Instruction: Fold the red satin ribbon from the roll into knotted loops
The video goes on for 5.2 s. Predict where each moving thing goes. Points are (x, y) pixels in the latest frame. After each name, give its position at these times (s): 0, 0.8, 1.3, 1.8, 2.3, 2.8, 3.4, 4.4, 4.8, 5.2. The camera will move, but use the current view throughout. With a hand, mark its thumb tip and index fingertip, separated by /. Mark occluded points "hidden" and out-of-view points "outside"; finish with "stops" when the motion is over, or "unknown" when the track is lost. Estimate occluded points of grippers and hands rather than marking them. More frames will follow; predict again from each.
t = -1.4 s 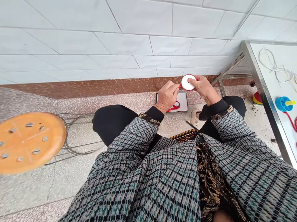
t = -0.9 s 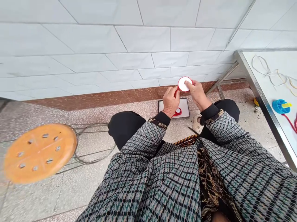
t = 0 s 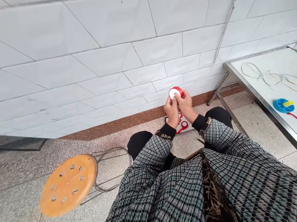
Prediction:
red satin ribbon roll with white core: (176, 93) (174, 92) (176, 95) (182, 88) (182, 88) (182, 89) (179, 92) (184, 87) (186, 87) (186, 93)
left hand: (175, 95)/(176, 96) (174, 88)/(176, 95) (176, 92)/(179, 96) (183, 94)/(184, 95) (184, 100)/(183, 94) (177, 93)/(181, 99) (175, 90)/(183, 99) (186, 98)/(185, 102) (186, 107)/(185, 105) (183, 109)/(183, 105)
right hand: (174, 93)/(178, 94) (173, 96)/(173, 90) (176, 99)/(171, 89) (179, 90)/(178, 82) (179, 87)/(178, 82) (179, 90)/(178, 85) (176, 95)/(176, 87) (184, 86)/(182, 91) (185, 87)/(182, 87) (183, 94)/(185, 92)

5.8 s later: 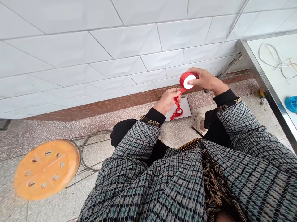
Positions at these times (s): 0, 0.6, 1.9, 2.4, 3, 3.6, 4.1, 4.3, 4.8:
red satin ribbon roll with white core: (188, 81) (186, 90) (188, 95) (187, 94) (185, 87) (185, 76) (189, 77) (188, 80) (188, 87)
left hand: (183, 91)/(180, 92) (183, 95)/(179, 97) (186, 87)/(183, 98) (186, 91)/(183, 98) (183, 81)/(183, 92) (186, 85)/(184, 88) (183, 94)/(184, 94) (180, 100)/(182, 96) (179, 98)/(177, 97)
right hand: (185, 84)/(185, 78) (188, 93)/(183, 89) (190, 96)/(185, 93) (190, 96)/(186, 92) (185, 92)/(182, 86) (186, 76)/(185, 78) (186, 78)/(188, 79) (185, 81)/(190, 81) (188, 90)/(188, 87)

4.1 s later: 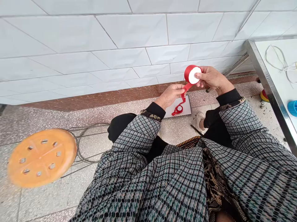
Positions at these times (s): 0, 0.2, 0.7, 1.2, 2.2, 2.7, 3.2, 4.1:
red satin ribbon roll with white core: (193, 74) (192, 77) (191, 84) (191, 90) (185, 77) (190, 75) (200, 68) (195, 66)
left hand: (186, 92)/(186, 91) (183, 97)/(184, 93) (181, 95)/(180, 94) (189, 83)/(181, 94) (181, 72)/(186, 84) (188, 94)/(188, 93) (183, 101)/(184, 97) (158, 83)/(160, 82)
right hand: (191, 74)/(192, 77) (189, 78)/(194, 78) (191, 87)/(191, 85) (192, 92)/(191, 90) (186, 78)/(185, 79) (191, 76)/(190, 78) (202, 69)/(200, 70) (196, 66)/(189, 66)

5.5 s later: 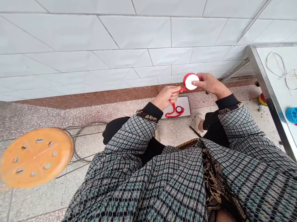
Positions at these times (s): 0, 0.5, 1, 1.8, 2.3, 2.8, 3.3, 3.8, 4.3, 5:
red satin ribbon roll with white core: (191, 81) (190, 90) (191, 96) (190, 99) (189, 89) (191, 89) (192, 82) (195, 72) (206, 66) (195, 79)
left hand: (181, 87)/(177, 92) (182, 93)/(176, 96) (184, 102)/(183, 103) (191, 93)/(182, 100) (184, 86)/(183, 92) (185, 96)/(180, 96) (184, 96)/(183, 96) (189, 99)/(189, 100) (187, 93)/(185, 94) (181, 91)/(180, 90)
right hand: (189, 84)/(191, 83) (191, 94)/(191, 91) (193, 98)/(192, 96) (191, 99)/(191, 96) (187, 91)/(188, 89) (189, 92)/(192, 89) (189, 85)/(190, 82) (196, 69)/(189, 72) (210, 61)/(195, 65) (194, 78)/(193, 79)

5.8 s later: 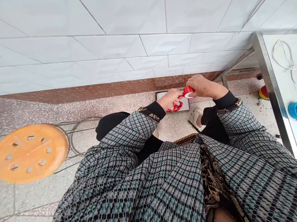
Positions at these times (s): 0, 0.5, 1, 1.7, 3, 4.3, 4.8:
red satin ribbon roll with white core: (189, 92) (192, 83) (194, 65) (192, 65) (204, 58) (189, 89) (188, 95)
left hand: (184, 95)/(180, 95) (187, 83)/(180, 91) (188, 96)/(188, 97) (188, 100)/(186, 101) (187, 92)/(183, 92) (179, 96)/(179, 93) (190, 90)/(179, 96)
right hand: (188, 96)/(189, 92) (188, 85)/(192, 82) (193, 61)/(189, 64) (193, 61)/(186, 65) (207, 54)/(198, 56) (188, 92)/(188, 89) (188, 97)/(189, 91)

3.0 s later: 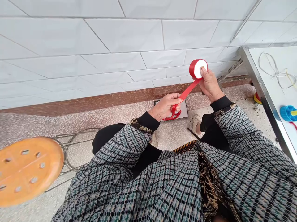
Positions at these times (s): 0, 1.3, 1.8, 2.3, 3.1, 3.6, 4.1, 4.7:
red satin ribbon roll with white core: (198, 69) (186, 97) (186, 103) (185, 101) (180, 88) (180, 86) (180, 83) (188, 80)
left hand: (184, 100)/(181, 100) (178, 104)/(178, 101) (188, 98)/(178, 104) (187, 97)/(180, 102) (176, 83)/(181, 94) (173, 82)/(180, 91) (173, 78)/(180, 88) (185, 91)/(183, 92)
right hand: (201, 65)/(193, 67) (186, 100)/(186, 97) (187, 104)/(187, 99) (185, 102)/(185, 99) (182, 91)/(178, 86) (179, 90)/(178, 85) (179, 87)/(178, 81) (187, 85)/(185, 81)

